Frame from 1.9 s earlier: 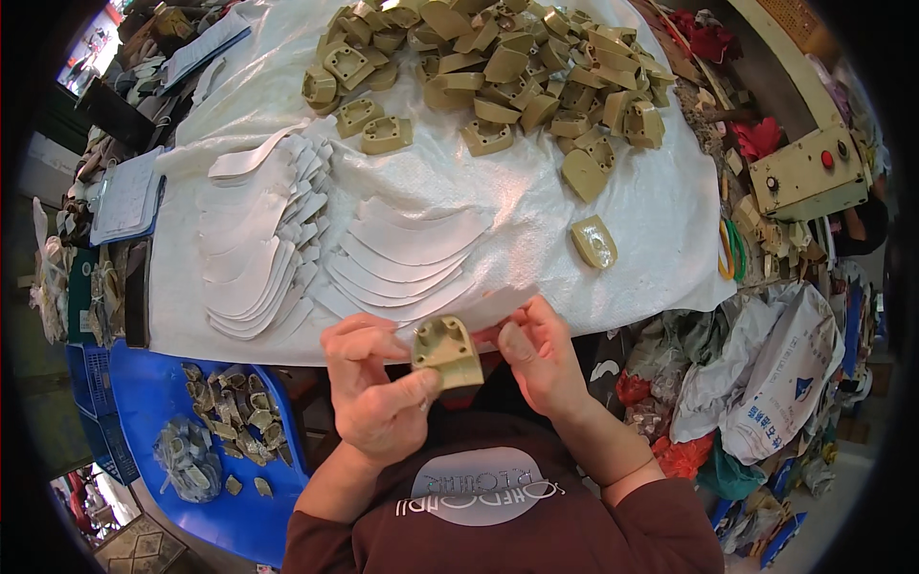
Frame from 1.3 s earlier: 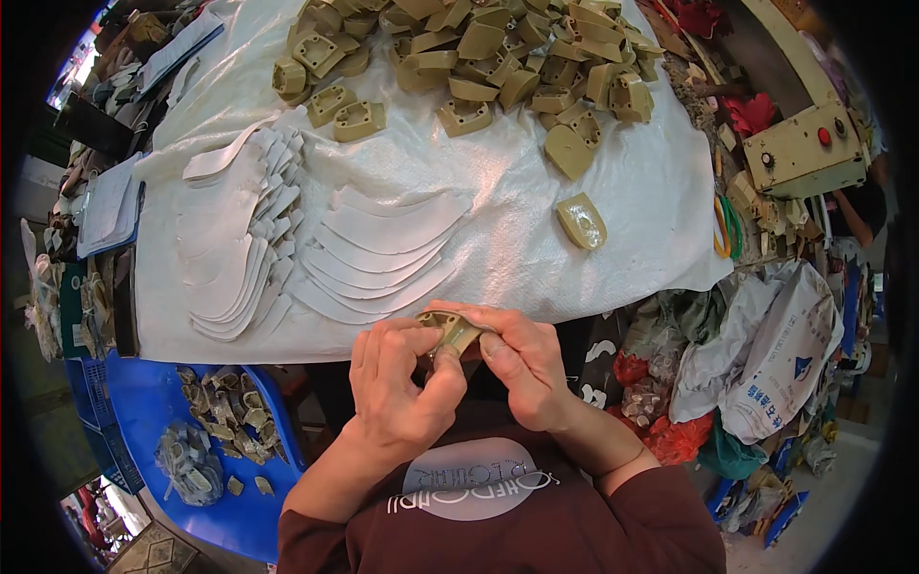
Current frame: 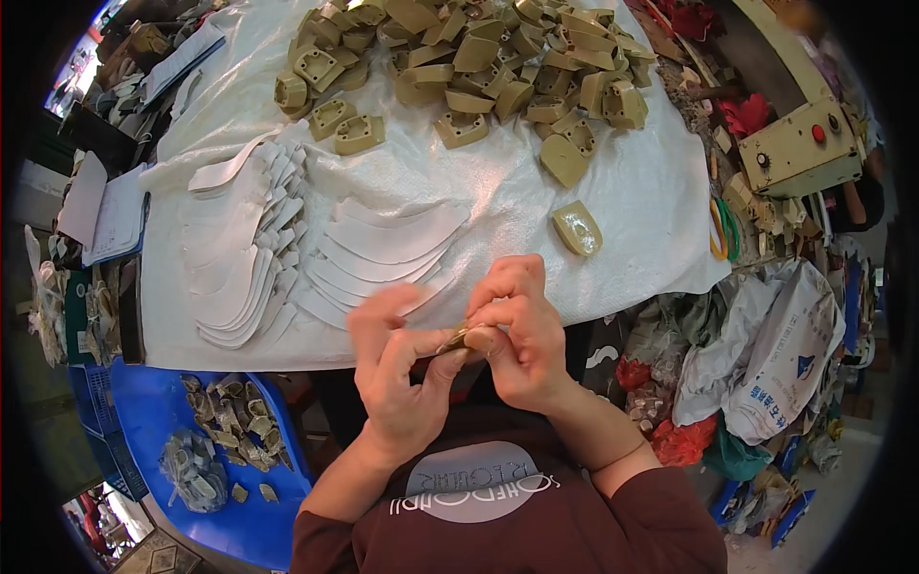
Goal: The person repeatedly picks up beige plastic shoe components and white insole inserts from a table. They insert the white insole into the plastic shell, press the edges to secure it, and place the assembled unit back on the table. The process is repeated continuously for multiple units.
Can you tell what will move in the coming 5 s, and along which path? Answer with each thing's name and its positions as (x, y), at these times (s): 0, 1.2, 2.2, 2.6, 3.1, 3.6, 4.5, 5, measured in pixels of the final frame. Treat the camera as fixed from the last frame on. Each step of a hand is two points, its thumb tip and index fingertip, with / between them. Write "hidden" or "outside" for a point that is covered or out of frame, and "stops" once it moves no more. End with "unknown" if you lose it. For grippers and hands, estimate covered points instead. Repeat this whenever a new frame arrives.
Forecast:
beige plastic heel block: (457, 339) (464, 374) (450, 337) (447, 341) (450, 336) (437, 332) hidden hidden
curved white-backed wrap strip: (458, 333) (456, 377) (450, 356) (449, 358) (451, 310) (443, 310) hidden hidden
curved white-backed wrap strip: (401, 217) (401, 217) (401, 217) (401, 217) (401, 217) (401, 217) (380, 231) (466, 260)
left hand: (462, 343)/(443, 335) (431, 369)/(427, 280) (469, 363)/(442, 296) (459, 353)/(445, 306) (466, 330)/(433, 314) (448, 330)/(410, 312) (323, 335)/(316, 310) (430, 314)/(401, 249)
right hand: (463, 341)/(471, 322) (449, 345)/(432, 336) (473, 329)/(458, 302) (465, 313)/(456, 311) (469, 306)/(450, 287) (432, 346)/(431, 291) (429, 238)/(425, 236) (488, 272)/(497, 265)

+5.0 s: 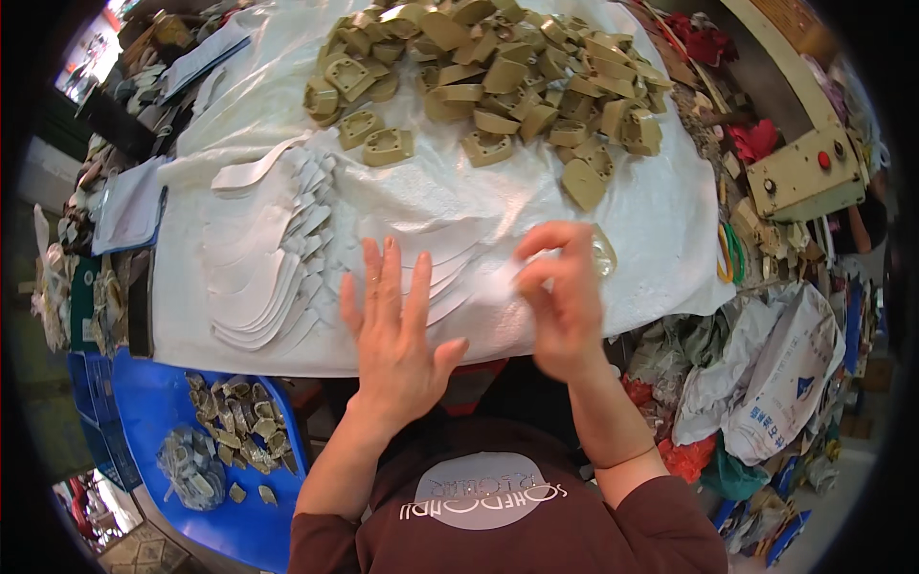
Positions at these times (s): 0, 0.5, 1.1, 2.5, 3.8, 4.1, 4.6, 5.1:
beige plastic heel block: (603, 253) (595, 256) (485, 349) (481, 322) (472, 368) (481, 349) (486, 363) (476, 345)
curved white-backed wrap strip: (495, 277) (412, 298) (411, 324) (469, 324) (502, 334) (497, 339) (495, 368) (486, 364)
left hand: (449, 326)/(424, 262) (380, 305)/(413, 267) (414, 334)/(453, 300) (466, 347)/(456, 317) (467, 385)/(463, 387) (471, 374)/(473, 368) (476, 377)/(471, 385) (464, 351)/(452, 340)
right hand: (510, 288)/(520, 282) (598, 263)/(611, 240) (483, 343)/(505, 329) (487, 334)/(484, 318) (534, 327)/(500, 323) (519, 352)/(486, 336) (494, 373)/(473, 319) (485, 345)/(481, 322)

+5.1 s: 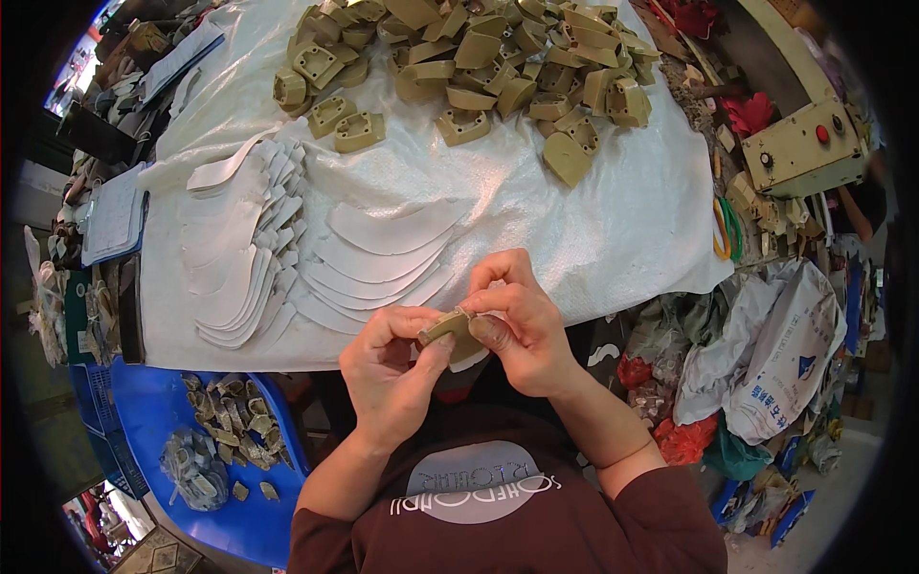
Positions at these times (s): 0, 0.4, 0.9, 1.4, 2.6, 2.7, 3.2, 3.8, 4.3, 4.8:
beige plastic heel block: (451, 334) (461, 339) (461, 339) (432, 331) (429, 319) (436, 320) (459, 337) (458, 330) (456, 321) (298, 365)
curved white-backed wrap strip: (464, 354) (462, 334) (442, 341) (429, 307) (408, 305) (432, 305) (461, 354) (472, 345) (470, 299) (296, 349)
left hand: (445, 339)/(431, 329) (469, 346)/(454, 341) (472, 377)/(464, 366) (431, 351)/(422, 274) (367, 341)/(382, 248) (451, 374)/(385, 251) (458, 354)/(451, 299) (478, 338)/(442, 307) (463, 326)/(438, 287) (323, 368)/(275, 337)
right hand: (465, 333)/(460, 309) (460, 342)/(470, 322) (481, 363)/(462, 273) (447, 359)/(447, 298) (474, 316)/(456, 261) (449, 331)/(459, 275) (481, 293)/(468, 302) (483, 293)/(459, 292) (458, 322)/(454, 276) (437, 265)/(428, 232)

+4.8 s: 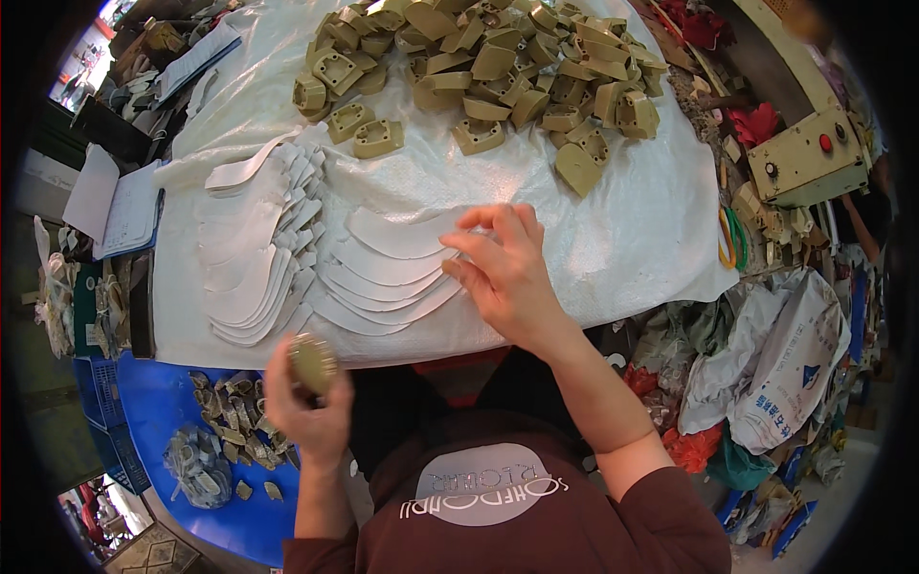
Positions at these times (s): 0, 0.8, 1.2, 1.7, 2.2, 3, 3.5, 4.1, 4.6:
beige plastic heel block: (577, 169) (577, 169) (577, 169) (574, 167) (547, 210) (565, 268) (470, 351) (465, 338) (460, 327)
beige plastic heel block: (589, 143) (589, 143) (589, 143) (581, 133) (517, 192) (502, 204) stops
curved white-backed wrap strip: (405, 237) (425, 224) (437, 295) (394, 297) (391, 305) (402, 311) (415, 330) (400, 338) (449, 324)
left hand: (336, 369)/(289, 337) (403, 314)/(401, 270) (403, 304)/(421, 261) (380, 300)/(411, 270) (381, 304)/(415, 279) (389, 306)/(425, 284) (418, 328)/(454, 296) (407, 336)/(432, 292) (431, 338)/(434, 315)
right hand: (452, 271)/(444, 238) (460, 229)/(461, 218) (493, 292)/(492, 276) (575, 183)/(591, 179) (542, 231)/(526, 214) (575, 266)/(577, 237) (484, 337)/(501, 330) (478, 329)/(489, 322) (489, 347)/(467, 325)

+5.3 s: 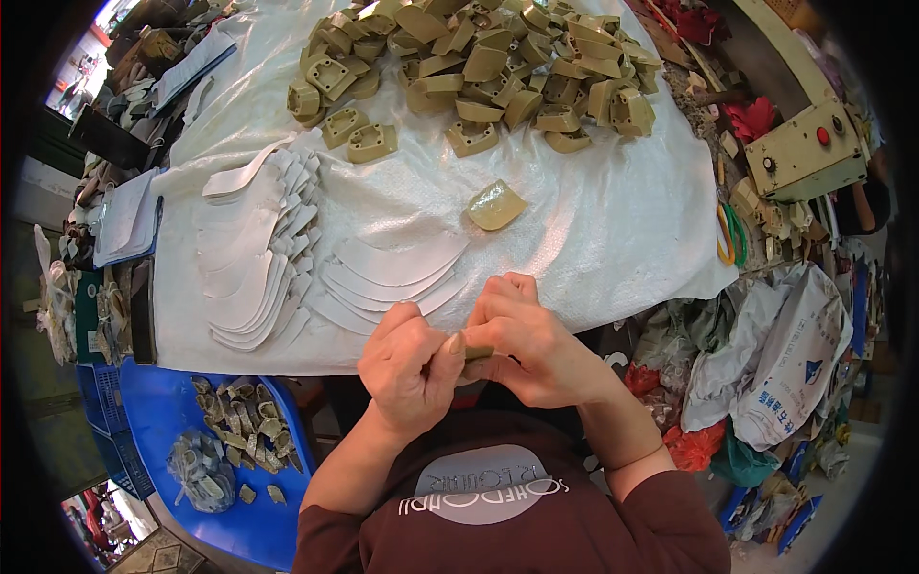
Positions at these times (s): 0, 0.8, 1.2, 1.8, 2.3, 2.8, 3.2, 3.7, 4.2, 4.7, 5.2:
beige plastic heel block: (474, 356) (461, 362) (465, 338) (472, 344) (465, 335) (479, 337) (479, 345) (481, 372) (452, 350) (447, 327) (470, 344)
curved white-backed wrap strip: (472, 352) (493, 327) (483, 328) (482, 353) (478, 356) (498, 343) (458, 341) (461, 362) (450, 329) (441, 312) (470, 360)
left hand: (466, 343)/(452, 340) (460, 383)/(450, 382) (459, 362)/(463, 354) (466, 358)/(458, 360) (458, 341)/(444, 331) (479, 352)/(465, 347) (452, 364)/(446, 277) (445, 374)/(447, 279) (426, 336)/(419, 281) (464, 344)/(404, 253) (460, 363)/(462, 307)
right hand: (475, 372)/(459, 350) (530, 317)/(492, 303) (506, 341)/(471, 324) (477, 334)/(461, 291) (477, 326)/(477, 311) (521, 336)/(492, 283) (482, 377)/(487, 295) (466, 339)/(457, 343) (481, 358)/(439, 310) (468, 340)/(476, 278) (486, 303)/(473, 311)

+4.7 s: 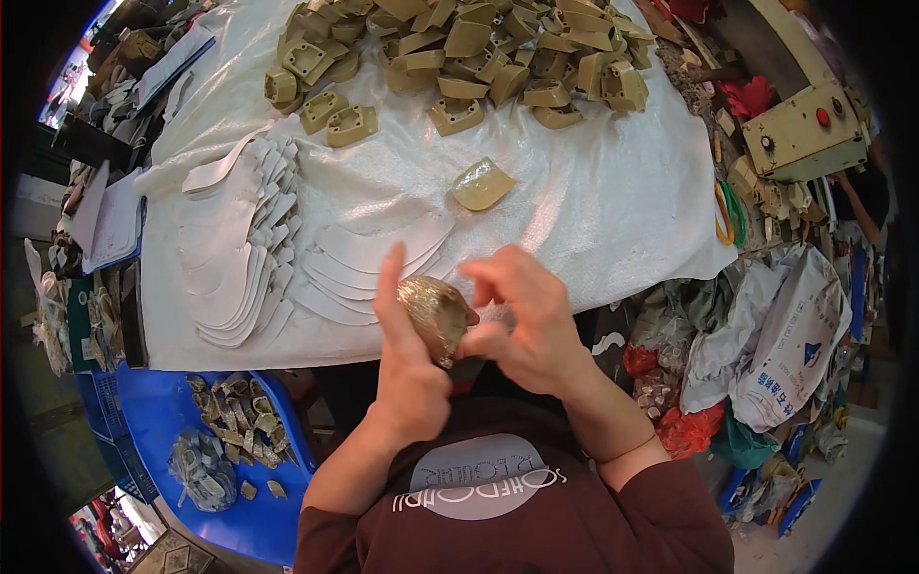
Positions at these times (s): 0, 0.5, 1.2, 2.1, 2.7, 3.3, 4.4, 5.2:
beige plastic heel block: (432, 316) (458, 332) (460, 322) (235, 399) hidden hidden hidden hidden
beige plastic heel block: (481, 185) (481, 185) (481, 185) (481, 185) (481, 185) (481, 185) (451, 326) (431, 324)
curved white-backed wrap strip: (425, 300) (459, 349) (476, 337) (229, 385) hidden hidden hidden hidden
curved white-backed wrap strip: (376, 248) (376, 248) (376, 248) (376, 248) (381, 240) (381, 287) (388, 300) (379, 326)
left hand: (448, 335)/(385, 239) (450, 352)/(448, 293) (476, 322)/(440, 299) (249, 394)/(213, 386) (370, 317)/(373, 279) (365, 297)/(385, 253) (366, 308)/(407, 276) (381, 330)/(411, 286)
right hand: (455, 329)/(462, 262) (473, 288)/(461, 297) (480, 282)/(456, 283) (416, 269)/(408, 240) (431, 256)/(424, 256) (482, 241)/(481, 208) (473, 314)/(471, 300) (439, 320)/(440, 312)

